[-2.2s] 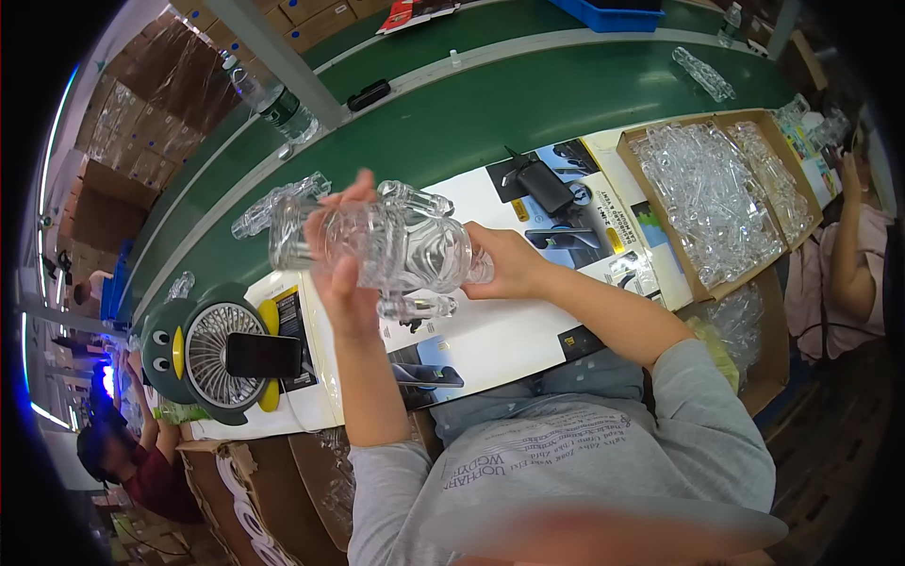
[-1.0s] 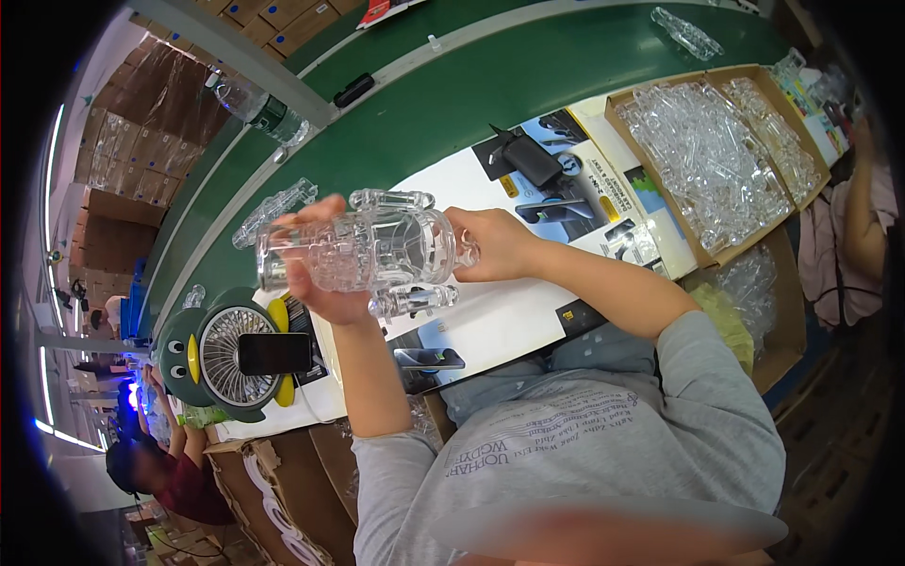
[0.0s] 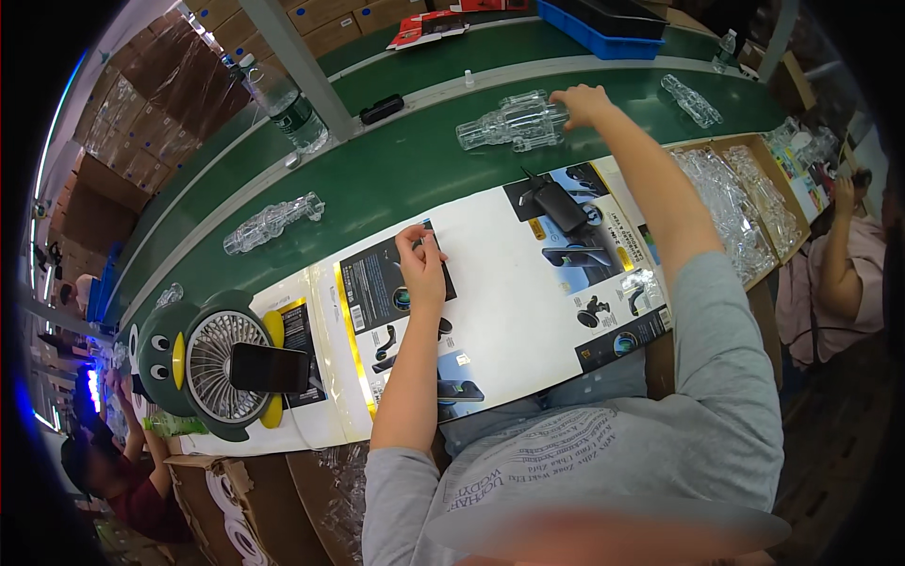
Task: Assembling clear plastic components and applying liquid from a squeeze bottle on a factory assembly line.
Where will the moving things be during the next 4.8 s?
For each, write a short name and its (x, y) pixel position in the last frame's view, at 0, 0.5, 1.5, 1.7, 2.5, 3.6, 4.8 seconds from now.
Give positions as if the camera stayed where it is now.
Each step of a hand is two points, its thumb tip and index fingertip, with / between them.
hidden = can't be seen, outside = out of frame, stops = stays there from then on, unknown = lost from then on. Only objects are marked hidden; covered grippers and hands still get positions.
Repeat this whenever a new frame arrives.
clear plastic assembled figure: (523, 123) (487, 145) stops
left hand: (430, 236)/(424, 229) (425, 234)/(418, 229) (407, 480)/(383, 457) (402, 479)/(382, 459) (415, 441)/(401, 438) (397, 457)/(394, 454) (299, 315)/(311, 310)
right hand: (566, 135)/(554, 106) (546, 150)/(539, 129) (564, 198)/(558, 170) (562, 200)/(557, 172) (558, 203)/(554, 174) unknown

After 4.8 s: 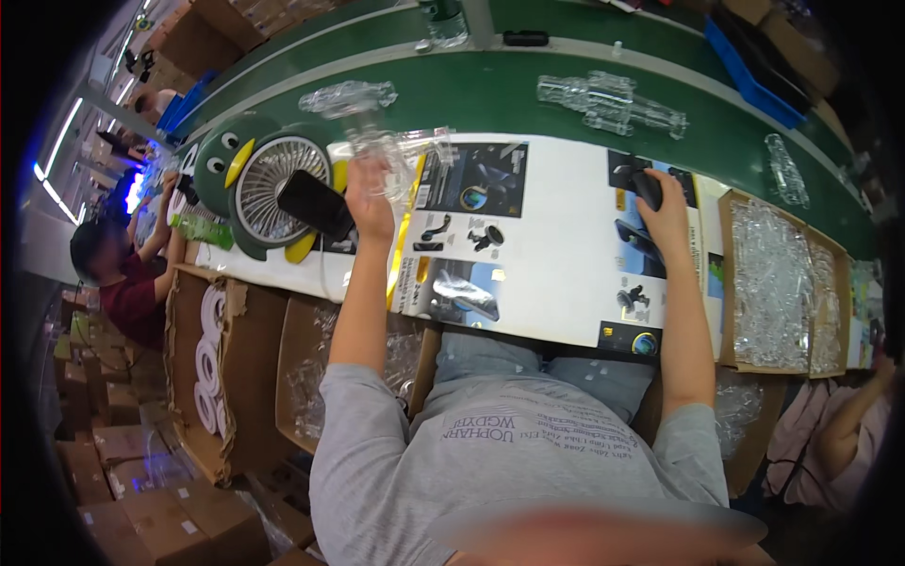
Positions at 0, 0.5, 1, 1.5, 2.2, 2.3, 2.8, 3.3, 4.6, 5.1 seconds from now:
black squeeze bottle: (646, 188) (648, 188) (657, 184) (712, 161) (740, 143) (753, 153) (774, 180) (770, 186) (779, 189) (774, 196)
clear plastic legs piece with round rim: (413, 149) (506, 204) (499, 222) (529, 223) (559, 228) (564, 198) (599, 166) (608, 184) (609, 192) (614, 194)
clear plastic legs piece with round rim: (371, 139) (450, 148) (439, 156) stops
clear plastic legs piece with round rim: (385, 174) (424, 162) (420, 186) stops
left hand: (374, 164)/(387, 167) (470, 206)/(467, 200) (455, 224)/(452, 218) (490, 236)/(520, 218) (539, 277)/(572, 217) (554, 242)/(577, 187) (615, 198)/(613, 155) (626, 210)/(631, 164) (623, 219)/(635, 176) (618, 222)/(620, 171)
right hand: (643, 199)/(651, 172) (640, 203)/(655, 174) (650, 192)/(663, 177) (718, 157)/(716, 159) (777, 133)/(754, 128) (790, 141)/(766, 133) (807, 165)/(785, 154) (815, 175)/(782, 176) (816, 178)/(777, 181) (807, 156)/(788, 158)

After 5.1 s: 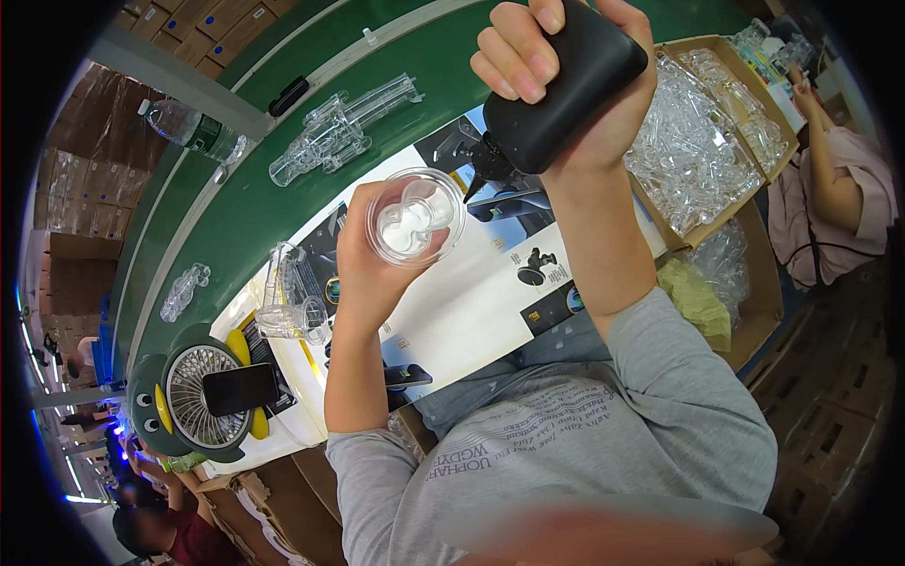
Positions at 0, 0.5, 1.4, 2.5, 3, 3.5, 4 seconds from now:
black squeeze bottle: (561, 88) (560, 88) (558, 88) hidden (547, 118) (532, 131) (519, 143)
clear plastic legs piece with round rim: (416, 216) (410, 213) (410, 206) (413, 255) (412, 271) (414, 306) (425, 322)
left hand: (443, 237)/(404, 188) (435, 241)/(388, 185) (394, 220)/(386, 171) (388, 250)/(421, 209) (389, 255)/(427, 232) (393, 280)/(436, 265) (410, 298)/(447, 279)

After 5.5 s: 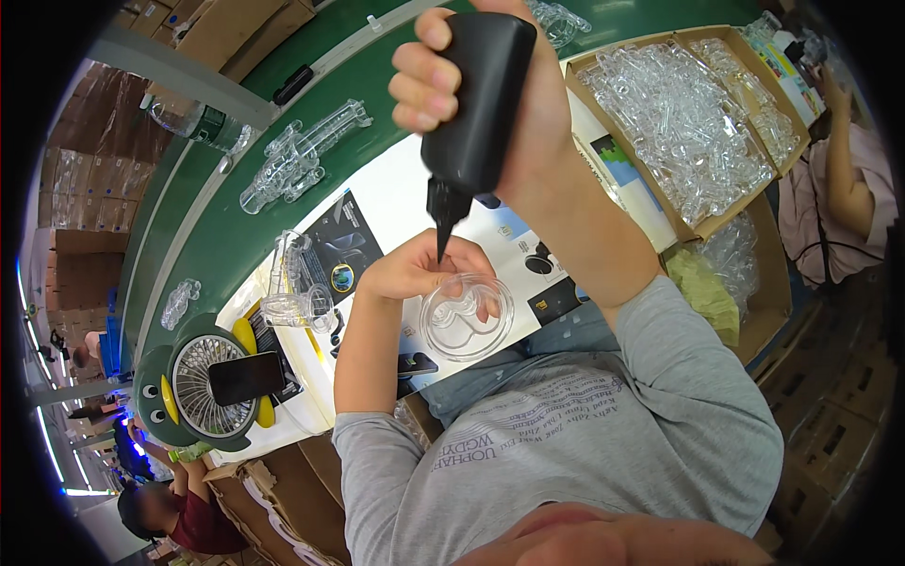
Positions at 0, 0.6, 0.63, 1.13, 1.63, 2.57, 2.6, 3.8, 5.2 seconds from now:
black squeeze bottle: (478, 103) (430, 51) (418, 60) (412, 180) (378, 194) stops
clear plastic legs piece with round rim: (465, 314) (373, 274) (373, 272) (366, 239) (400, 169) (510, 42) (495, 45) (425, 256) (413, 228)
clear plastic figure torso with arms: (557, 21) (557, 21) (557, 21) (557, 21) (557, 21) (436, 39) (410, 46) (255, 272) (260, 285)
left hand: (457, 295)/(488, 285) (336, 244)/(367, 240) (335, 243)/(365, 238) (322, 228)/(345, 200) (350, 222)/(346, 180) (347, 212)/(355, 189) (347, 212)/(355, 188) (263, 249)/(276, 216) (261, 248)/(271, 211)
right hand: outside/(453, 34) (432, 50)/(436, 23) (422, 67)/(419, 40) (441, 204)/(414, 186) (404, 203)/(395, 172) (511, 38)/(503, 38) (499, 48)/(491, 44) (460, 261)/(409, 243) (437, 262)/(417, 223)

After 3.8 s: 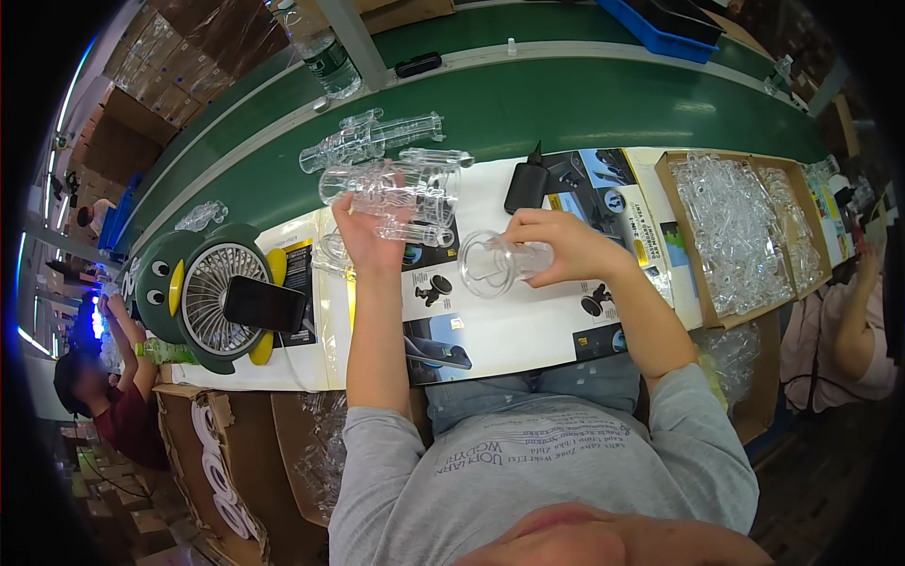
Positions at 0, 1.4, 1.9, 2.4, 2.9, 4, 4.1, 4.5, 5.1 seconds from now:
clear plastic legs piece with round rim: (506, 262) (502, 234) (509, 216) (518, 225) (512, 237) (513, 255) (515, 251) (507, 264) (503, 305)
clear plastic figure torso with arms: (396, 192) (406, 203) (411, 177) (436, 154) (434, 158) (436, 165) (439, 161) (440, 162) (449, 188)
left hand: (350, 191)/(375, 168) (357, 187)/(378, 160) (384, 172)/(391, 136) (432, 146)/(433, 97) (410, 124)/(425, 104) (421, 150)/(424, 104) (422, 139)/(419, 100) (423, 144)/(430, 90) (389, 176)/(458, 89)
right hand: (532, 278)/(499, 244) (514, 271)/(503, 232) (513, 248)/(512, 197) (509, 258)/(507, 196) (510, 270)/(507, 219) (509, 288)/(499, 221) (509, 287)/(500, 221) (518, 288)/(502, 243) (560, 325)/(492, 306)

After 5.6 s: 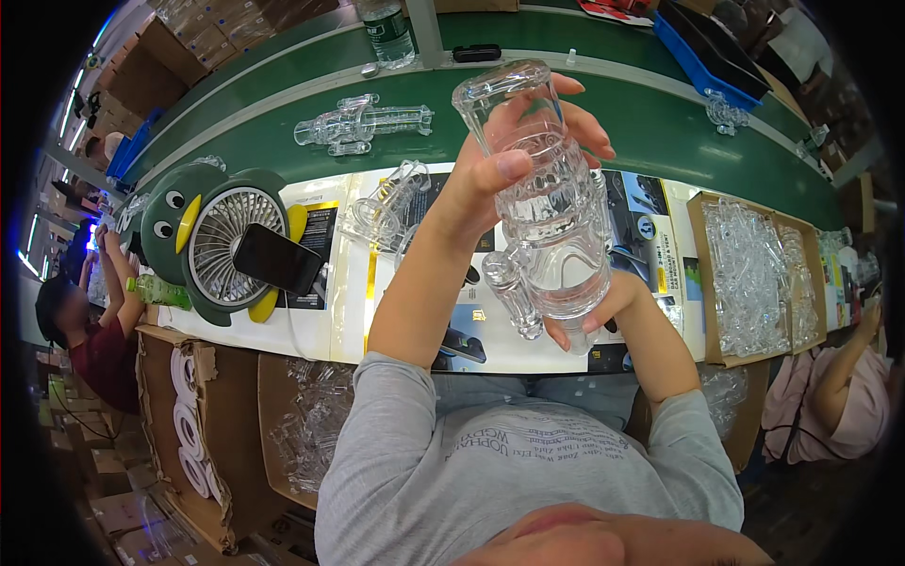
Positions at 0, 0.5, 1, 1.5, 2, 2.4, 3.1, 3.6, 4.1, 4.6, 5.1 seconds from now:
black squeeze bottle: (582, 189) (582, 189) (582, 189) (582, 189) (582, 189) (582, 189) (582, 189) (582, 189) (596, 196) (675, 171) (733, 147)
clear plastic legs piece with round rim: (573, 300) (576, 302) (574, 297) (571, 219) (600, 105) (584, 106) (597, 107) stops
clear plastic legs piece with round rim: (402, 191) (402, 191) (402, 191) (402, 191) (402, 191) (402, 191) (402, 191) (402, 191) (444, 153) (517, 186) (501, 173)
clear plastic figure torso with arms: (537, 178) (539, 179) (534, 173) (527, 106) stops
right hand: (590, 331)/(543, 313) (589, 333)/(541, 315) (590, 333)/(533, 307) (569, 248)/(563, 188) (602, 122)/(590, 92) (591, 117)/(574, 94) (604, 172)/(599, 152) (580, 196)/(550, 183) (582, 203)/(567, 179) (624, 169)/(646, 144) (717, 110)/(695, 101)

